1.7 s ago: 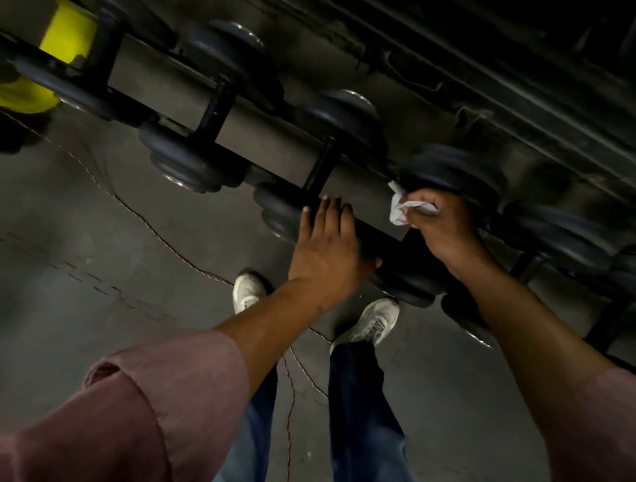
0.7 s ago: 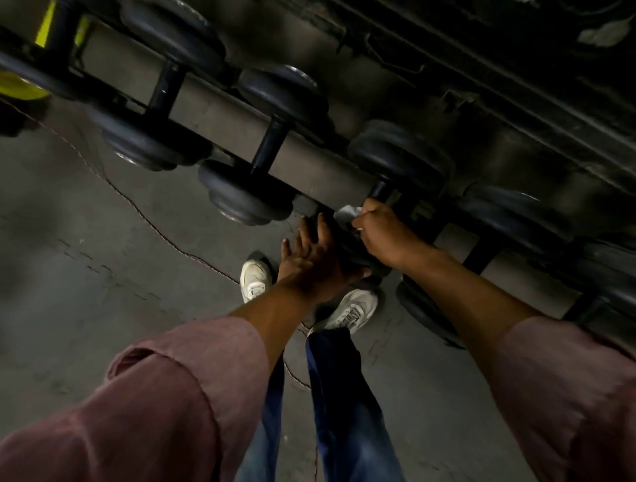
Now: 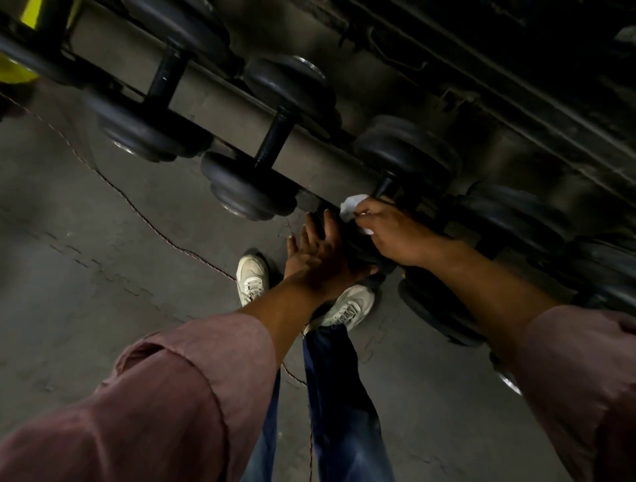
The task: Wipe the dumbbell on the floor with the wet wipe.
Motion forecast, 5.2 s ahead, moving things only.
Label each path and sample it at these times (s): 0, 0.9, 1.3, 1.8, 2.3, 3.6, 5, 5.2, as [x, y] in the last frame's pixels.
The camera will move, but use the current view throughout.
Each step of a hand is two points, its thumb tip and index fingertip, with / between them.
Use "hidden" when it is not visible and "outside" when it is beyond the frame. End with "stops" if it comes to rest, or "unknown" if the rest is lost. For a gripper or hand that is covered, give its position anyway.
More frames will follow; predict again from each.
white wet wipe: [353, 208] [385, 195] [389, 201] [378, 222] [388, 210] [370, 178] hidden hidden
right hand: [365, 230]/[347, 225] [381, 213]/[387, 193] [385, 192]/[377, 200] [376, 225]/[380, 224] [381, 231]/[376, 212] [372, 213]/[365, 183] [350, 222]/[353, 220] [358, 224]/[351, 221]

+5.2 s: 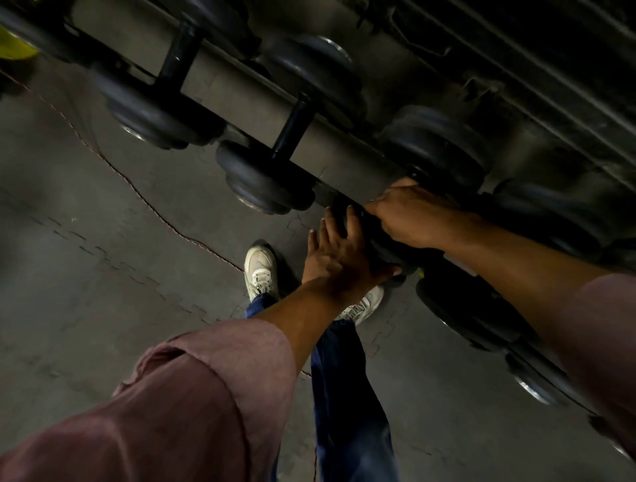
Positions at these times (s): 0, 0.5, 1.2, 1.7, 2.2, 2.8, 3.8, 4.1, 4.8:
white wet wipe: hidden [397, 171] [404, 203] [408, 225] [429, 198] [421, 204] [395, 219] [387, 213] [493, 265]
left hand: [400, 266]/[351, 200] [399, 266]/[351, 201] [399, 267]/[352, 202] [399, 267]/[351, 202] [401, 268]/[355, 204] [398, 267]/[351, 203] [397, 264]/[350, 202] [396, 266]/[352, 204] [441, 303]/[422, 245]
right hand: [381, 221]/[373, 217] [398, 205]/[400, 176] [387, 211]/[387, 201] [399, 230]/[393, 230] [413, 212]/[424, 187] [410, 220]/[409, 196] [390, 227]/[388, 232] [375, 214]/[380, 231] [491, 266]/[495, 263]

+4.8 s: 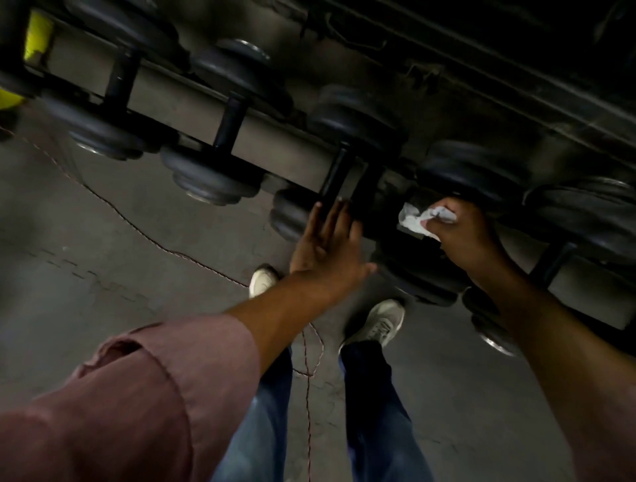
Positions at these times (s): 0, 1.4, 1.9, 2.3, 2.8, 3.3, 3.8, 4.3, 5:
white wet wipe: [421, 220] [430, 230] [428, 222] [446, 213] [456, 213] [457, 225] [453, 234] [449, 239] [422, 229]
left hand: [378, 261]/[356, 211] [452, 279]/[394, 231] stops
right hand: [420, 221]/[423, 218] [439, 240]/[429, 235] [437, 238]/[420, 230] [442, 233]/[431, 215] [452, 237]/[470, 203] [462, 225]/[452, 223] [455, 231]/[449, 238] [448, 232]/[444, 225] [444, 249]/[433, 242]

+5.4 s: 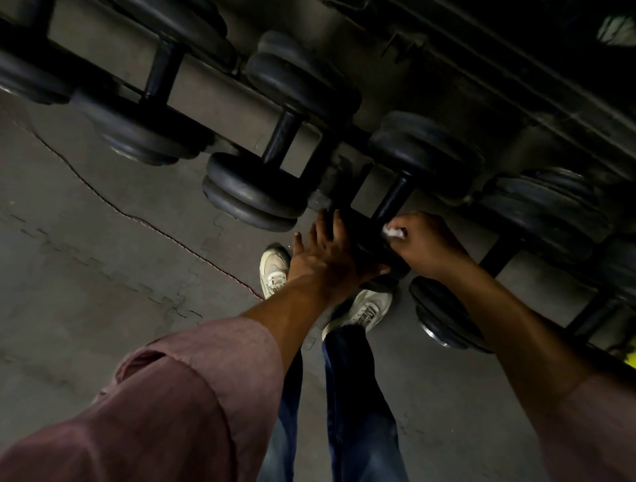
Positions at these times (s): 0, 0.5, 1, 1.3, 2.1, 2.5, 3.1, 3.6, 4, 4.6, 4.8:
white wet wipe: [394, 233] [362, 204] [355, 208] [351, 210] [375, 182] [386, 195] [402, 216] [397, 213] [400, 218] [432, 247] [465, 261]
left hand: [384, 265]/[337, 205] [386, 264]/[340, 206] [386, 265]/[340, 205] [386, 265]/[338, 204] [385, 264]/[337, 204] [385, 266]/[340, 204] [384, 267]/[337, 206] [388, 266]/[338, 206] [388, 267]/[337, 209] [382, 269]/[342, 214] [407, 292]/[369, 232]
right hand: [392, 236]/[389, 236] [367, 241]/[354, 236] [387, 234]/[381, 222] [394, 242]/[372, 225] [400, 221]/[400, 174] [375, 226]/[365, 218] [392, 236]/[384, 227] [393, 240]/[374, 215] [385, 230]/[385, 237] [428, 252]/[425, 245] [462, 266]/[460, 253]

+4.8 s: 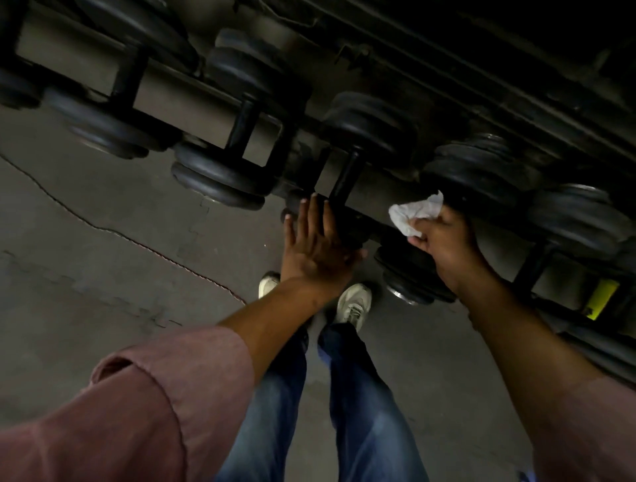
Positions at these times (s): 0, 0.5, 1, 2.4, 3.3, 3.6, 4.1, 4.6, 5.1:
white wet wipe: [413, 213] [431, 232] [449, 217] [462, 205] [455, 234] [453, 237] [436, 207] [444, 216] [453, 225]
left hand: [365, 244]/[327, 195] [452, 288]/[393, 236] [462, 287]/[397, 236] stops
right hand: [411, 219]/[408, 206] [449, 238]/[435, 232] [470, 237]/[454, 216] [455, 236]/[462, 208] [455, 241]/[452, 236] [449, 249]/[446, 246] [453, 241]/[440, 218] [448, 249]/[449, 257] [470, 236]/[465, 213]

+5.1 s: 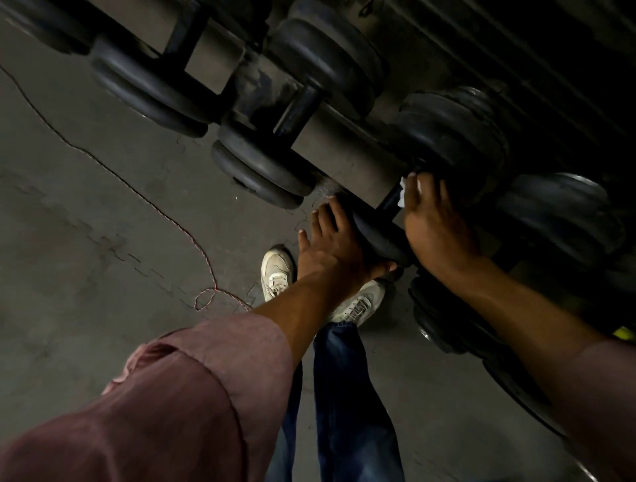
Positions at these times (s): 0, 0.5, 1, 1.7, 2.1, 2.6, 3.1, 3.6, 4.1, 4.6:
white wet wipe: [403, 192] [395, 179] [398, 169] [403, 157] [387, 177] [369, 202] [394, 215] [426, 190] [407, 209] [399, 220]
right hand: [418, 207]/[423, 181] [407, 180]/[405, 156] [418, 198]/[415, 171] [396, 198]/[392, 176] [401, 208]/[396, 192] [375, 204]/[358, 201] [394, 225]/[385, 218] [418, 201]/[421, 184] [398, 224]/[391, 214] [394, 214]/[394, 228]

